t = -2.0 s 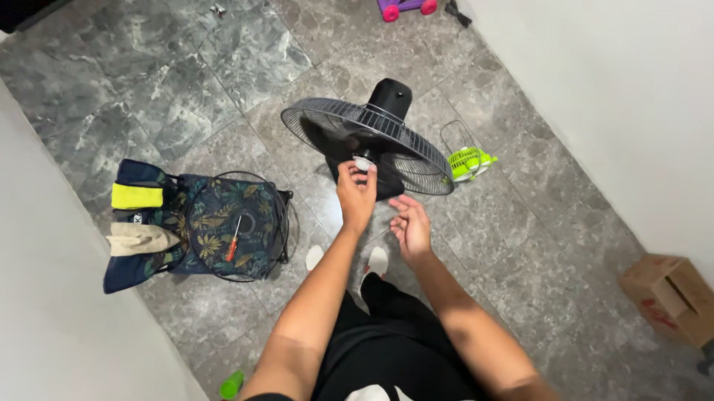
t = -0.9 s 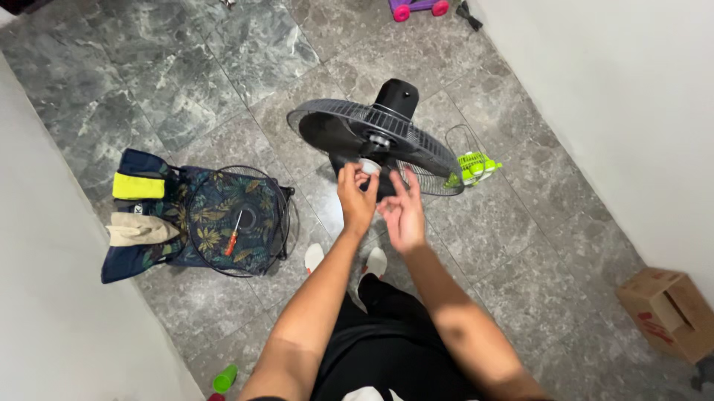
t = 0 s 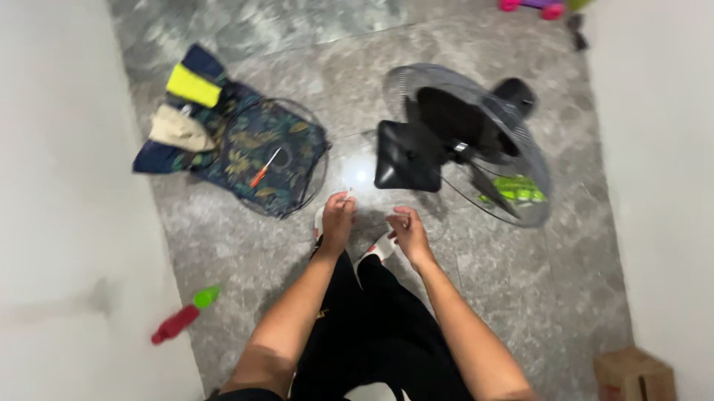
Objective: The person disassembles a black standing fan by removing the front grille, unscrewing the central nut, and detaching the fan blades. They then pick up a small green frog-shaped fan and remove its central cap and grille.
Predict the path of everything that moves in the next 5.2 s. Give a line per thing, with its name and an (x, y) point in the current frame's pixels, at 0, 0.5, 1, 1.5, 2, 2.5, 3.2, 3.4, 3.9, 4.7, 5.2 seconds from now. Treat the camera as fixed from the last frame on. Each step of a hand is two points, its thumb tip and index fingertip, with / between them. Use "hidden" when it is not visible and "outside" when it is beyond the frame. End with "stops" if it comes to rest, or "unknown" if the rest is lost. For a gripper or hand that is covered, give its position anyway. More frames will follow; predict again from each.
white round blade cap: (349, 196) (289, 201) (280, 194) (280, 194) (280, 194) (280, 194) hidden hidden hidden hidden hidden
black fan blades: (457, 148) (457, 148) (481, 149) (505, 173) (505, 183) (488, 202) (286, 188) (263, 179) (261, 173) (323, 224) (323, 224)
white star-shaped lock nut: (482, 148) (482, 148) (482, 148) (482, 148) (482, 148) (482, 148) (482, 148) (482, 148) (482, 148) (482, 148) (468, 164)
left hand: (352, 202)/(349, 196) (289, 198)/(273, 190) (432, 177)/(438, 152) (487, 185)/(498, 160) (487, 191)/(504, 167) (461, 206)/(475, 188) (288, 194)/(285, 197) (267, 191)/(267, 193) (263, 179)/(264, 185) (453, 149)/(453, 143) (476, 141)/(508, 108)
right hand: (395, 221)/(395, 211) (371, 226)/(370, 221) (466, 192)/(500, 185) (483, 187)/(517, 188) (480, 191)/(511, 187) (467, 208)/(488, 203) (336, 199)/(352, 190) (310, 196)/(321, 187) (319, 215)/(322, 208) (474, 177)/(471, 174) (470, 170)/(460, 162)

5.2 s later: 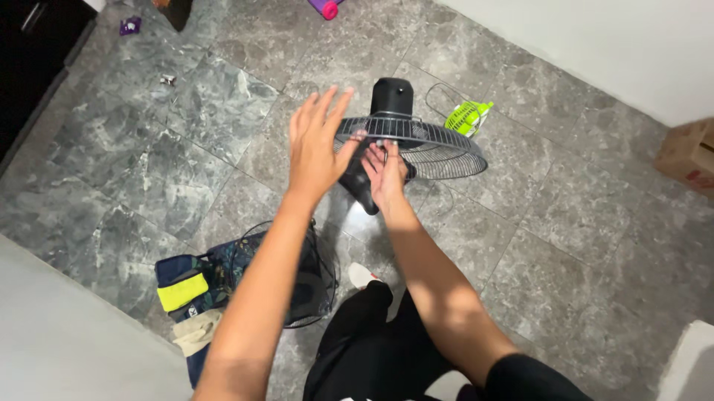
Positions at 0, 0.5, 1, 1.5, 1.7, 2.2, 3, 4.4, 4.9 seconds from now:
left hand: (352, 136)/(346, 97) (343, 142)/(363, 115) (340, 142)/(361, 113) (343, 142)/(365, 114) stops
right hand: (392, 144)/(382, 143) (398, 141)/(388, 143) (397, 132)/(389, 140) (397, 133)/(373, 145) (402, 138)/(373, 147) (391, 136)/(387, 145) (385, 151)/(400, 149) (403, 144)/(391, 147) (389, 141)/(400, 141)

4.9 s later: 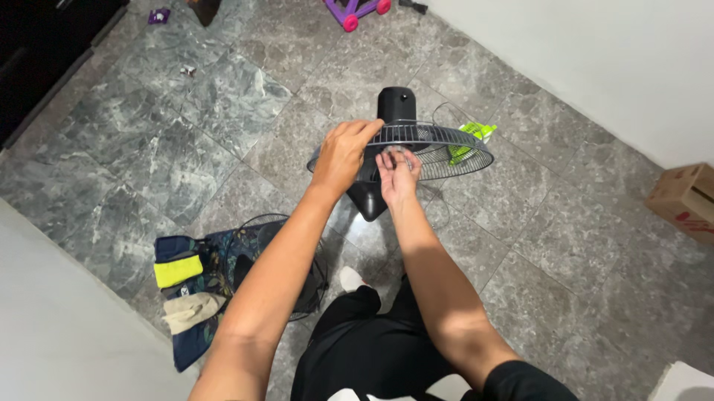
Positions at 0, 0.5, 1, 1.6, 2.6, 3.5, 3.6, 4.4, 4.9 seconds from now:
right hand: (396, 151)/(407, 151) (397, 150)/(399, 147) (409, 157)/(404, 159) (402, 147)/(390, 147) (407, 150)/(401, 149) (407, 147)/(393, 145) (405, 147)/(401, 146) (402, 147)/(397, 147) (398, 152)/(384, 153)

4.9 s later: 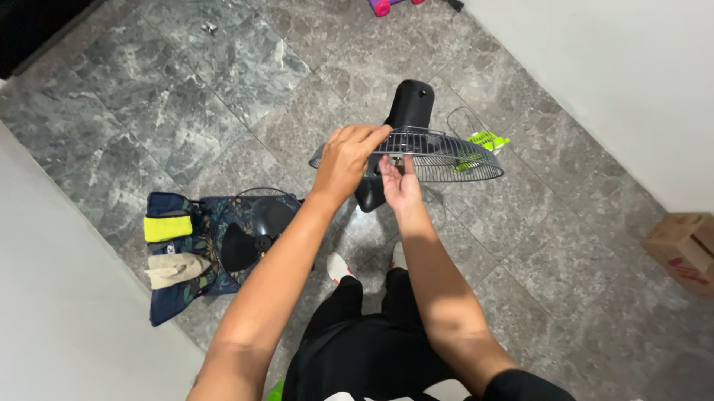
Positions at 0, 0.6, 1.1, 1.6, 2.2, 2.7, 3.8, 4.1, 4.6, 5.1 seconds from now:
rear wire fan grille: (406, 154) (329, 225) (251, 252) (257, 246) (258, 235) (258, 237) (271, 228) stops
white star-shaped lock nut: (397, 158) (346, 231) (265, 255) (280, 236) stops
orange-handled screwdriver: hidden (253, 262) (253, 262) (253, 262) (250, 268) (231, 284) (435, 236) (528, 226) (534, 211) (564, 204)
green frog-shaped fan: (482, 147) (482, 147) (482, 147) (482, 147) (482, 147) (482, 147) (482, 147) (482, 147) (473, 139) (479, 193)
left hand: (368, 150)/(386, 127) (272, 267)/(272, 243) (231, 294)/(239, 288) (248, 291)/(255, 288) (243, 278)/(235, 272) (225, 301)/(221, 299) (445, 228)/(440, 224) (488, 158)/(480, 152) (488, 144)/(483, 129) (477, 167)/(469, 158)
right hand: (410, 152)/(395, 151) (338, 231)/(339, 227) (267, 263)/(257, 251) (293, 258)/(281, 240) (310, 226)/(313, 225) (310, 226)/(311, 225) (473, 223)/(469, 227) (519, 219)/(516, 222) (526, 206)/(523, 206) (553, 195)/(545, 205)

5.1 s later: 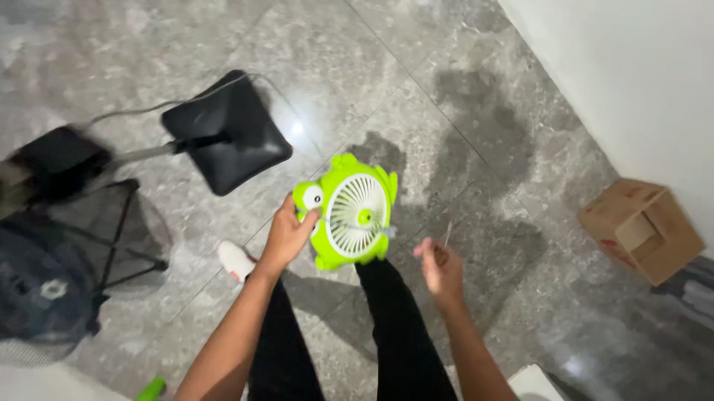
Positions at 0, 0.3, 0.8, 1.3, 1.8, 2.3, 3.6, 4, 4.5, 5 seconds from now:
orange-handled screwdriver: (443, 247) (356, 357) outside outside outside hidden outside outside (104, 300) (97, 296)
green frog-shaped fan: (353, 213) (333, 275) (211, 390) outside (165, 361) (195, 326) outside (179, 373) outside outside
left hand: (318, 210)/(311, 192) (265, 295)/(266, 269) outside outside outside outside outside outside outside outside
right hand: (426, 242)/(417, 252) (355, 338)/(363, 322) (243, 320)/(268, 312) (240, 342)/(240, 329) outside/(189, 398) (95, 319)/(91, 313) outside/(69, 388) (40, 368)/(12, 320) (149, 270)/(154, 263) (142, 272)/(142, 255)

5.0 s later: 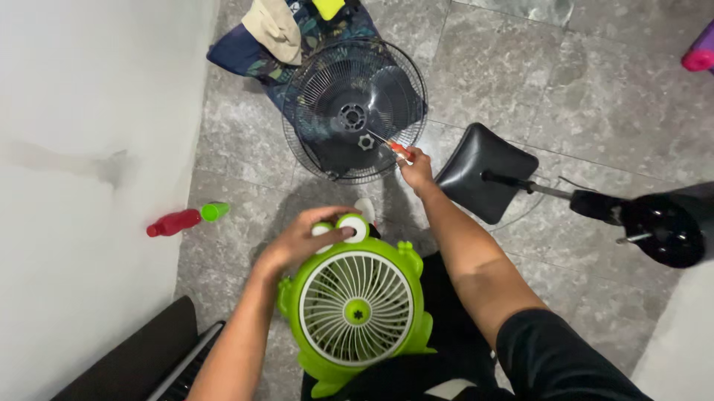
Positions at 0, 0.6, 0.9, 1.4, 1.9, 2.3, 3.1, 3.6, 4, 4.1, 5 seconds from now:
green frog-shaped fan: (355, 306) (452, 330) (540, 390) outside (546, 399) outside (558, 398) outside outside outside outside
left hand: (351, 237)/(358, 218) (489, 255)/(497, 224) (616, 303)/(621, 272) (601, 345)/(639, 274) (585, 328)/(614, 277) (595, 328)/(615, 266) (598, 332)/(618, 270) (605, 342)/(629, 279) (614, 351)/(640, 283) (615, 355)/(641, 286) (600, 339)/(622, 274)
right hand: (398, 157)/(406, 148) (505, 375)/(511, 358) outside outside outside outside outside outside outside outside outside

